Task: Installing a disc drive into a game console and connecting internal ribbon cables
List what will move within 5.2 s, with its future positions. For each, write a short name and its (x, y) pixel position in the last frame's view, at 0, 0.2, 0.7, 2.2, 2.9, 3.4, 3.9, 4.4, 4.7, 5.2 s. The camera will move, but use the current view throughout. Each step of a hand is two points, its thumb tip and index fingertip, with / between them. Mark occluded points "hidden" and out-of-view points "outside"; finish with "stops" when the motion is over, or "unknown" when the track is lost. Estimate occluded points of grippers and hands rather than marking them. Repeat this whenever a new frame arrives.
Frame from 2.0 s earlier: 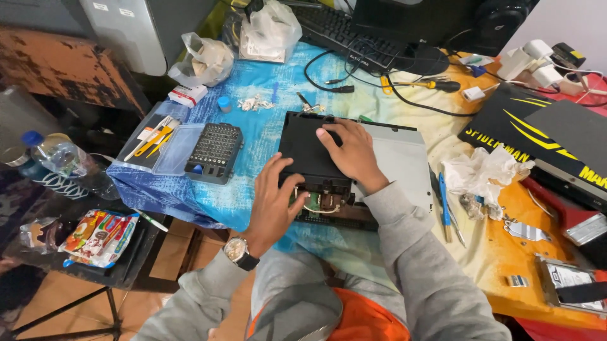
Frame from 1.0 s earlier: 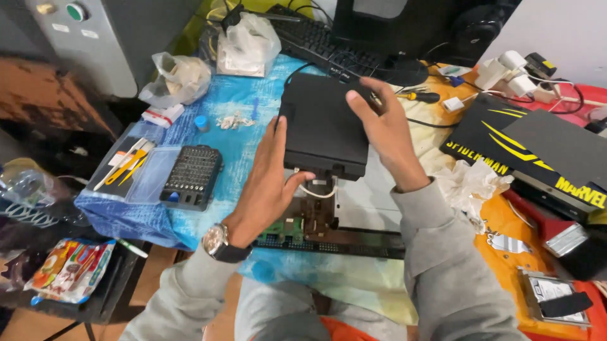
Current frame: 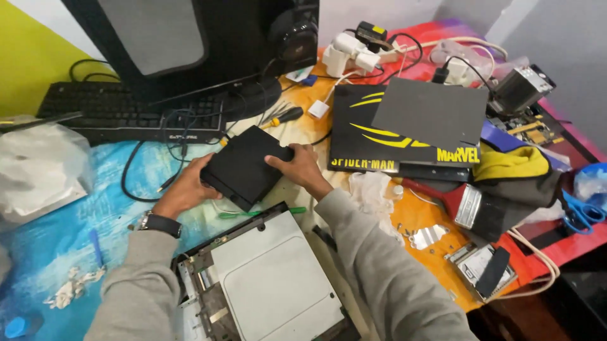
short white ribbon cable with blue ends: (445, 298) (445, 298) (445, 298) (445, 298) (450, 298) (449, 298) (346, 321) outside outside outside
left hand: (223, 198)/(214, 153) (216, 199)/(212, 150) (400, 202)/(409, 194) (468, 218)/(484, 201) (440, 288)/(445, 286) (440, 305)/(444, 298) (349, 338)/(347, 321) outside outside outside
right hand: (265, 158)/(292, 146) (272, 162)/(295, 147) (457, 195)/(449, 184) (497, 288)/(494, 274) (449, 320)/(450, 308) (446, 313)/(450, 309) (351, 332)/(353, 326) outside outside outside

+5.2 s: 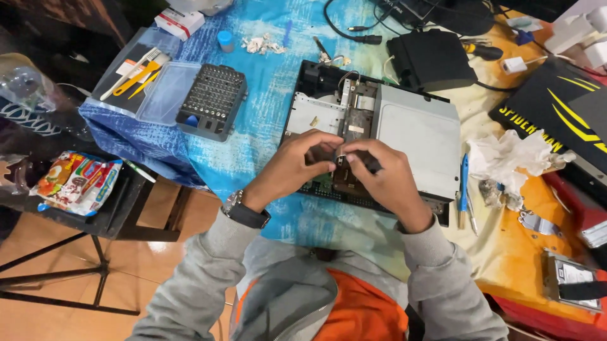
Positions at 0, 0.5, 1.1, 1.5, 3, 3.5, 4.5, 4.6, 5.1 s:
short white ribbon cable with blue ends: (340, 154) (378, 132) (379, 127) (377, 129) (358, 147) (331, 167) stops
left hand: (335, 164)/(344, 142) (328, 173)/(330, 173) (349, 182)/(351, 175) (348, 180)/(347, 176) (309, 150)/(329, 148) (307, 162)/(325, 174) stops
right hand: (350, 154)/(345, 145) (395, 134)/(386, 126) (391, 133)/(386, 120) (390, 134)/(385, 121) (366, 149)/(364, 140) (335, 170)/(334, 162) (334, 173)/(330, 167) stops

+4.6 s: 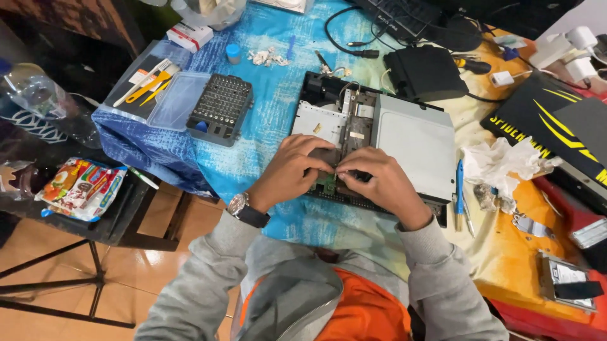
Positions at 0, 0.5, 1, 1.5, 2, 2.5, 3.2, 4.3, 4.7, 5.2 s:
short white ribbon cable with blue ends: (336, 173) (335, 174) (336, 175) (342, 174) (341, 175) (342, 173) (343, 170) (343, 173) (349, 182) hidden
left hand: (317, 166)/(331, 176) (316, 167)/(331, 175) (316, 166)/(331, 175) (316, 168)/(331, 176) (316, 168)/(329, 176) (321, 170)/(332, 175) (319, 175)/(333, 179) (332, 179)/(343, 164) (350, 181)/(354, 181) (351, 183)/(351, 185)
right hand: (341, 176)/(337, 171) (340, 175)/(336, 171) (338, 176)/(337, 172) (336, 176)/(337, 173) (338, 179)/(340, 177) (351, 183)/(346, 164) (352, 176)/(351, 173) (353, 176)/(350, 176) (379, 159)/(371, 158) (385, 158)/(377, 156)

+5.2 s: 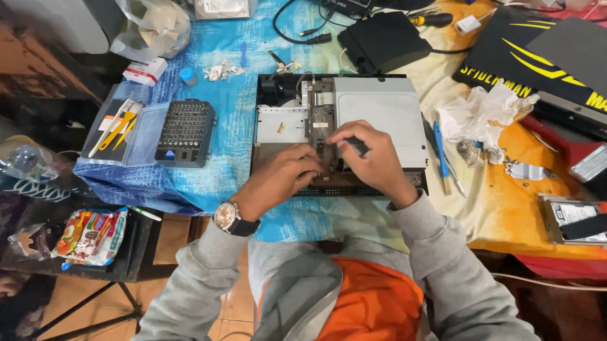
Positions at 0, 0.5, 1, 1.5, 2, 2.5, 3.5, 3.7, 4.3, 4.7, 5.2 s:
left hand: (317, 173)/(318, 175) (320, 175)/(321, 176) (319, 175)/(320, 175) (318, 177)/(323, 165) (321, 173)/(326, 164) (320, 173)/(326, 167) (287, 167)/(301, 159) (284, 170)/(300, 168) (288, 169)/(302, 163) (307, 170)/(313, 160) (293, 155)/(303, 146)
right hand: (341, 141)/(332, 141) (340, 143)/(333, 143) (341, 145)/(333, 143) (341, 141)/(333, 142) (342, 143)/(334, 142) (342, 144)/(333, 142) (330, 175)/(328, 173) (330, 175)/(325, 173) (325, 174)/(327, 172) (321, 170)/(321, 164) (320, 171)/(317, 158)

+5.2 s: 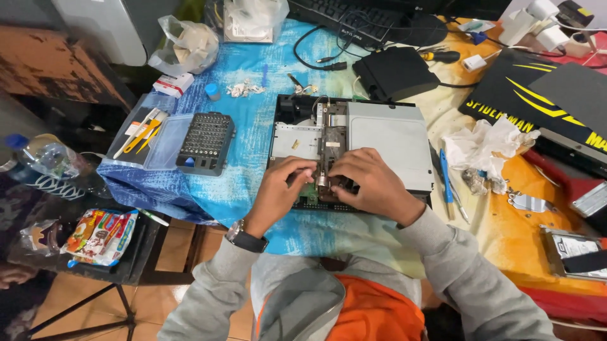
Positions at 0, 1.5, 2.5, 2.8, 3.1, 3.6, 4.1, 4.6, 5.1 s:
black box-shaped console module with white wire: (396, 74) (396, 74) (396, 67) (392, 35) (325, 46) (305, 109) (300, 116) (298, 112) (309, 131)
left hand: (307, 172)/(317, 164) (342, 135)/(337, 140) (349, 80)/(356, 72) (329, 74)/(315, 55) (265, 66)/(295, 57) (268, 96)/(261, 87) (264, 108)/(276, 126) (261, 106)/(281, 128) (285, 123)/(289, 127)
right hand: (331, 189)/(329, 176) (425, 126)/(423, 119) (412, 59)/(412, 82) (422, 33)/(409, 60) (380, 55)/(380, 71) (337, 99)/(341, 105) (335, 67)/(342, 74) (334, 58)/(345, 72) (321, 101)/(342, 97)

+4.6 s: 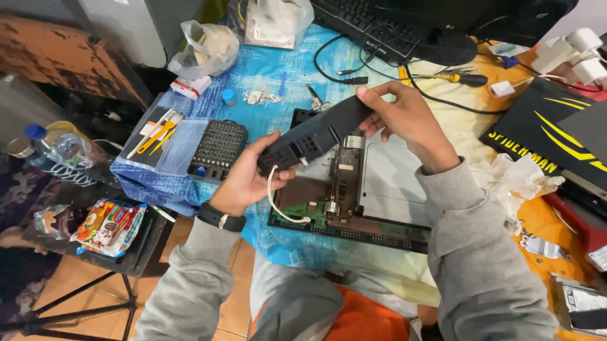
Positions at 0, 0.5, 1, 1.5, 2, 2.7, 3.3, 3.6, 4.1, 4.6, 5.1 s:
black box-shaped console module with white wire: (315, 135) (323, 154) (320, 156) (320, 154) (321, 153) (320, 155) (315, 154) (316, 152) stops
left hand: (278, 126)/(295, 148) (300, 148)/(304, 147) (295, 150)/(283, 138) (303, 150)/(287, 143) (323, 165)/(292, 135) (310, 194)/(283, 146) (304, 141)/(287, 130) (310, 146)/(289, 124) (307, 147)/(287, 120) (308, 150)/(289, 121) (322, 123)/(312, 107)
right hand: (358, 88)/(367, 98) (339, 126)/(361, 119) (324, 120)/(352, 119) (324, 122)/(349, 121) (326, 121)/(349, 121) (328, 127)/(350, 125) (306, 137)/(327, 114) (309, 144)/(327, 121) (307, 145)/(325, 121) (313, 143)/(326, 122) (313, 126)/(320, 128)

